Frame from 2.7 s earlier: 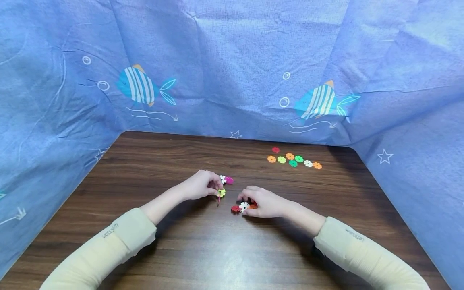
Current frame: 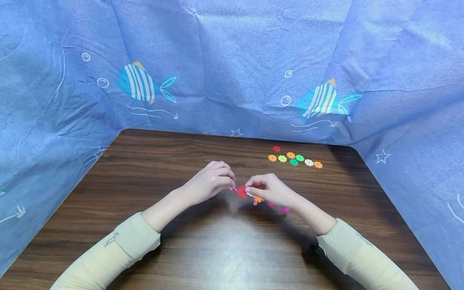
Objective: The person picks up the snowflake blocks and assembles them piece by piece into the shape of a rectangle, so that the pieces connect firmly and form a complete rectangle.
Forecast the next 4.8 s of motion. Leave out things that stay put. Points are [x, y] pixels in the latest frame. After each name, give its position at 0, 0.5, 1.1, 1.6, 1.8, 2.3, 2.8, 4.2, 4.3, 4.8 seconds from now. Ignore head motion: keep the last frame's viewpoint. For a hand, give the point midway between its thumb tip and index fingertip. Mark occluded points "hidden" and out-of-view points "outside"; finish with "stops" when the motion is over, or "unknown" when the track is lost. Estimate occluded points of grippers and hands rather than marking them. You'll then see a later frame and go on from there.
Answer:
long snowflake block chain with orange and pink pieces: [264, 201] [265, 203] [252, 194] [246, 201] [247, 200] [248, 197] [249, 196] [256, 198] stops
right hand: [246, 193] [245, 193] [245, 197] [247, 202] [247, 201] [246, 198] [245, 197] [242, 206] [242, 208] [245, 209]

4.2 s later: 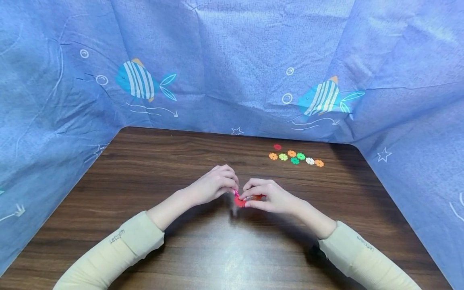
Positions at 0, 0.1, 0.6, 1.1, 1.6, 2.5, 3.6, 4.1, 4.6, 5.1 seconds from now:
long snowflake block chain with orange and pink pieces: [257, 197] [257, 198] [260, 198] [245, 202] hidden hidden [254, 205] [252, 204] [248, 205] [247, 204]
left hand: [236, 195] [236, 195] [236, 197] [237, 201] [238, 196] [232, 200] [227, 211] [226, 209] stops
right hand: [243, 205] [243, 207] [246, 208] [246, 206] [250, 200] [248, 209] [242, 209] [238, 209] [235, 212] [234, 211]

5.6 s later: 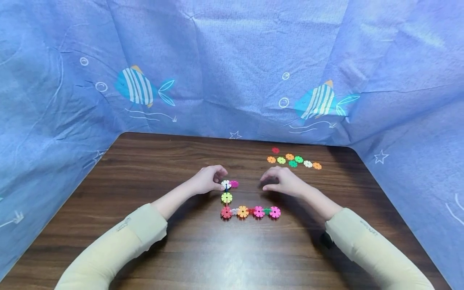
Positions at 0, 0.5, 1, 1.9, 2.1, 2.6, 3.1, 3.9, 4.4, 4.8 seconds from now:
orange snowflake block: [272, 160] [271, 160] [270, 163] [243, 180] [241, 181] stops
left hand: [226, 183] [235, 180] [234, 185] stops
right hand: [262, 186] [273, 161] [271, 162] [244, 178] [242, 180] [241, 181] [242, 181] [242, 182] [244, 180] [241, 182]

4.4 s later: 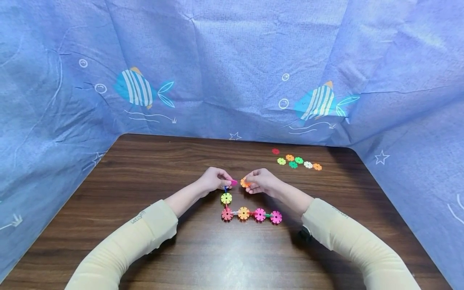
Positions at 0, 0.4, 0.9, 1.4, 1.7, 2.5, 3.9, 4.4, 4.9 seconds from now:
lime snowflake block: [281, 161] [281, 161] [281, 161] [281, 161] [282, 162] [282, 162] [249, 182] stops
right hand: [244, 181] [241, 184] [242, 186] [263, 173] [280, 166] [285, 162] [252, 184] stops

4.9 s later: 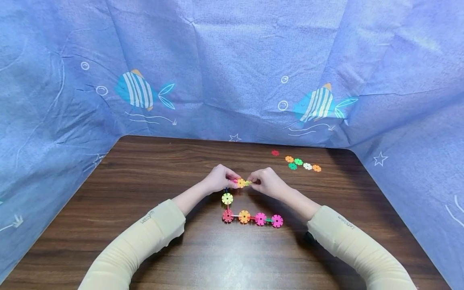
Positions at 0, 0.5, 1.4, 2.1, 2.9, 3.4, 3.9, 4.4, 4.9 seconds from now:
teal green snowflake block: [292, 166] [292, 166] [292, 166] [293, 166] [290, 172] [272, 171] [258, 175] [255, 179] [254, 184]
right hand: [249, 185] [249, 183] [249, 186] [286, 167] [291, 172] [271, 173] [257, 174] [255, 178] [256, 183]

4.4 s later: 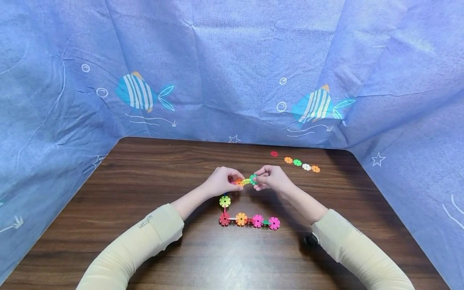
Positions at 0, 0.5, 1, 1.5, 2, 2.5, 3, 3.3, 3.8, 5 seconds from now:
white snowflake block: [307, 167] [307, 167] [307, 167] [307, 167] [306, 165] [307, 166] [302, 168] [291, 167] [271, 173] [258, 184]
right hand: [255, 179] [255, 183] [254, 185] [269, 177] [304, 165] [308, 166] [304, 168] [291, 166] [271, 174] [261, 187]

